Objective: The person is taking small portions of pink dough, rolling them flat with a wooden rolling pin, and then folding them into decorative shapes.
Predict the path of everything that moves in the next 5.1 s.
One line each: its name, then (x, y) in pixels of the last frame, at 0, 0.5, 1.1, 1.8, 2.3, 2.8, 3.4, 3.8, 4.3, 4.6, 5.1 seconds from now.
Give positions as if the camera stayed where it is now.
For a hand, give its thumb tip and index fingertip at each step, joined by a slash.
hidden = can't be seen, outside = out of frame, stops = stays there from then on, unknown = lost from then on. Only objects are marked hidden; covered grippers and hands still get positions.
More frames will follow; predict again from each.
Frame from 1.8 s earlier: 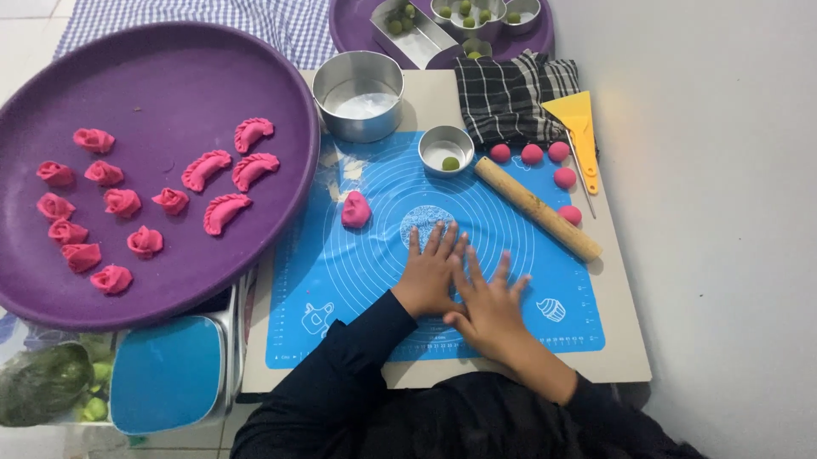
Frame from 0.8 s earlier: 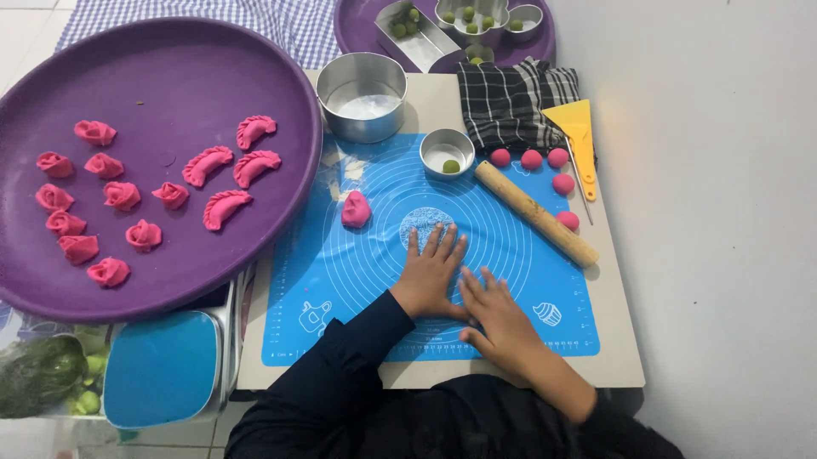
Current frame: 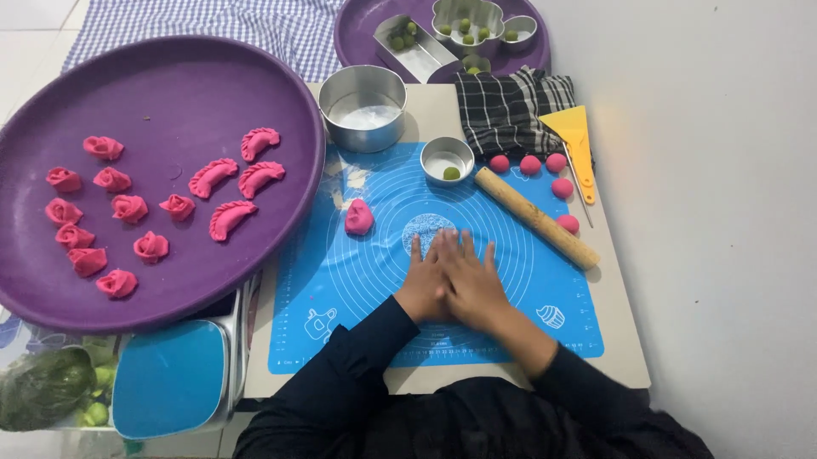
left hand: (474, 313)/(468, 245) (483, 328)/(467, 244) (478, 319)/(469, 243) (484, 327)/(468, 245) (477, 325)/(467, 241) (484, 327)/(467, 246) (479, 331)/(467, 239) (484, 329)/(467, 246) (484, 325)/(467, 245) (483, 329)/(467, 246) (478, 324)/(467, 240)
right hand: (428, 294)/(438, 240) (502, 273)/(505, 253) (463, 328)/(477, 284) (449, 268)/(446, 227) (479, 326)/(494, 282) (459, 249)/(474, 209) (504, 331)/(514, 293) (468, 257)/(480, 220) (501, 318)/(512, 278) (478, 270)/(507, 219) (476, 354)/(478, 299)

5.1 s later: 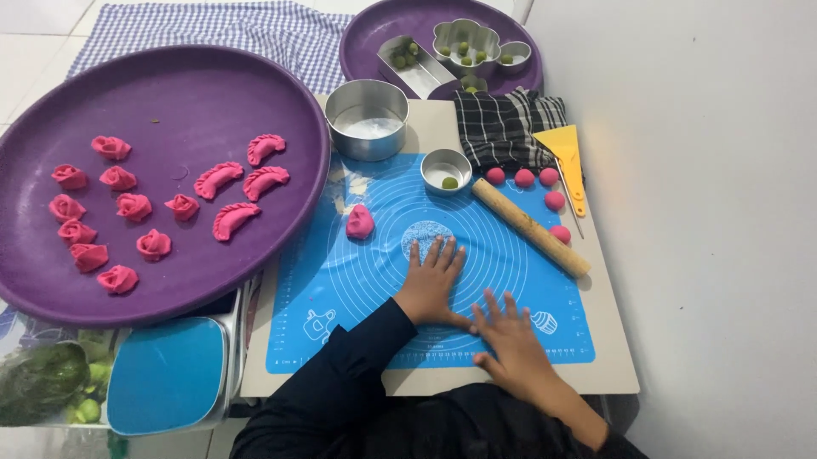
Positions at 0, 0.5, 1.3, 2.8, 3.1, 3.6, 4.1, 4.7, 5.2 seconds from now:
right hand: (471, 358)/(474, 305) (466, 283)/(487, 239) (494, 327)/(505, 289) (477, 277)/(499, 242) (425, 309)/(437, 254) (500, 327)/(511, 291) (444, 310)/(452, 246) (502, 344)/(518, 287) (446, 280)/(460, 235)

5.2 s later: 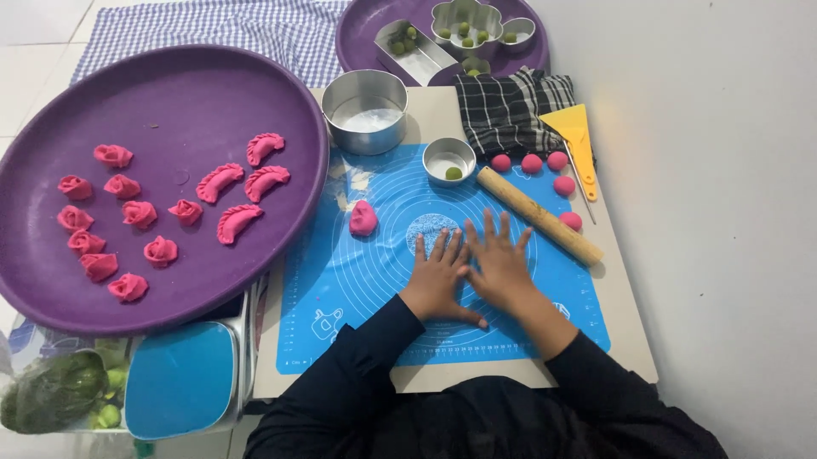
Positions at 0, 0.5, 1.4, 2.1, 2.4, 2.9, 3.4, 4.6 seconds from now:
right hand: (454, 272)/(467, 225) (497, 320)/(513, 272) (489, 357)/(492, 291) (458, 325)/(467, 253) (493, 358)/(496, 291) (476, 301)/(495, 243) (516, 332)/(521, 277) (523, 289)/(546, 251)

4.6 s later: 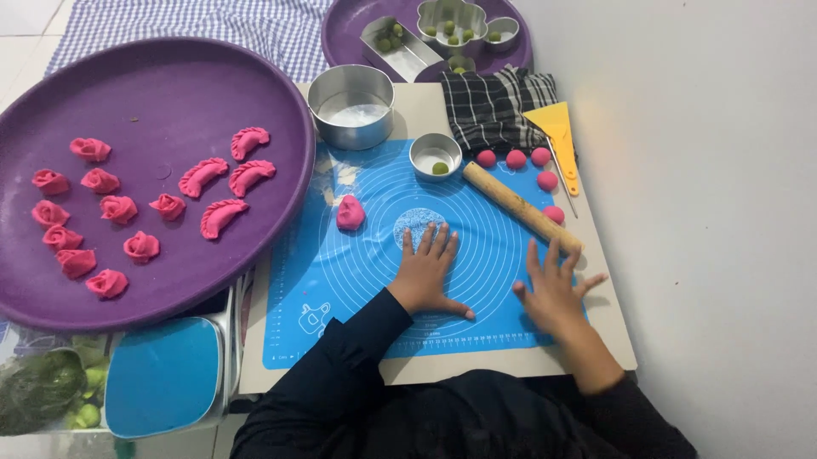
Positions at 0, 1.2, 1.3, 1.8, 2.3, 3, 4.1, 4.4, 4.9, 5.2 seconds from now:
right hand: (509, 282)/(531, 245) (490, 265)/(514, 224) (471, 257)/(494, 214) (469, 340)/(474, 282) (491, 261)/(518, 217) (473, 330)/(478, 281) (441, 296)/(450, 248) (472, 337)/(470, 287) (485, 267)/(504, 229) (441, 286)/(452, 239)

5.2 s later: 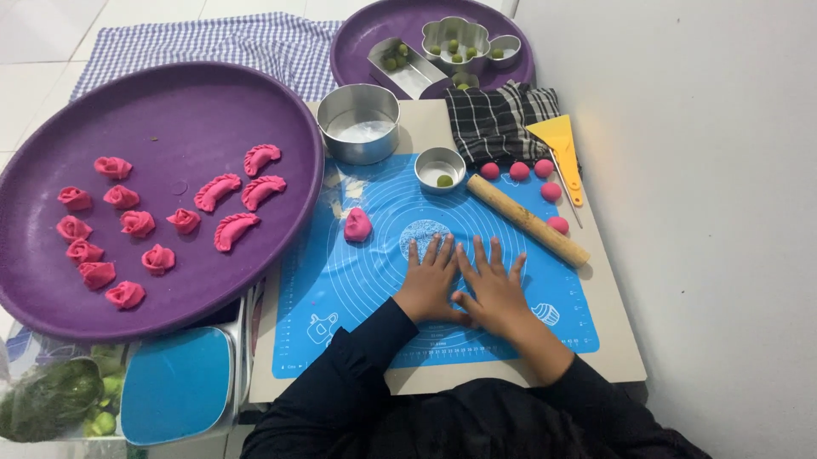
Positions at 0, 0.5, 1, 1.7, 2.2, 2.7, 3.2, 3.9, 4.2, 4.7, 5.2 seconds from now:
right hand: (447, 297)/(458, 250) (511, 313)/(526, 275) (432, 306)/(441, 257) (489, 272)/(506, 238) (443, 327)/(453, 272) (495, 282)/(513, 247) (441, 281)/(451, 236) (490, 277)/(508, 244) (441, 294)/(452, 247) (486, 323)/(493, 281) (462, 271)/(479, 234)

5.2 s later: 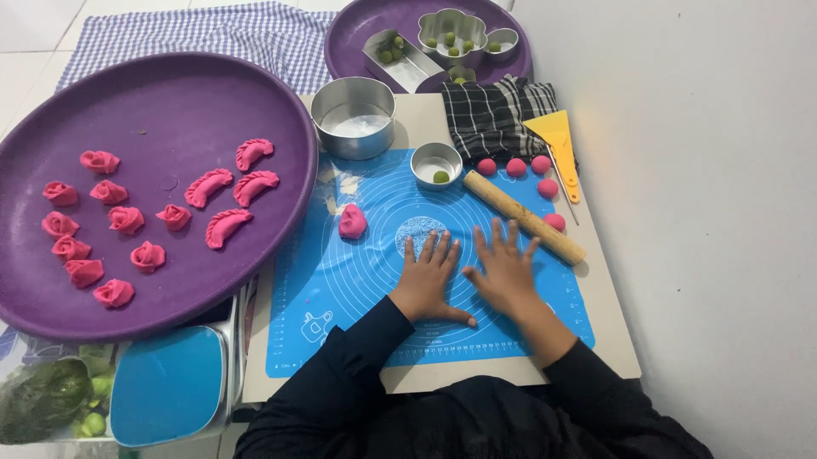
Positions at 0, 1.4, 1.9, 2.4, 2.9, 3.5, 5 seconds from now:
left hand: (478, 321)/(459, 243) (464, 308)/(457, 242) (477, 321)/(459, 244) (477, 323)/(458, 244) (476, 321)/(458, 243) (478, 320)/(458, 243) (465, 256)/(454, 238)
right hand: (459, 268)/(476, 230) (431, 313)/(440, 262) (489, 319)/(494, 276) (469, 258)/(486, 227) (458, 280)/(472, 245) (453, 266)/(460, 230) (442, 256)/(443, 231)

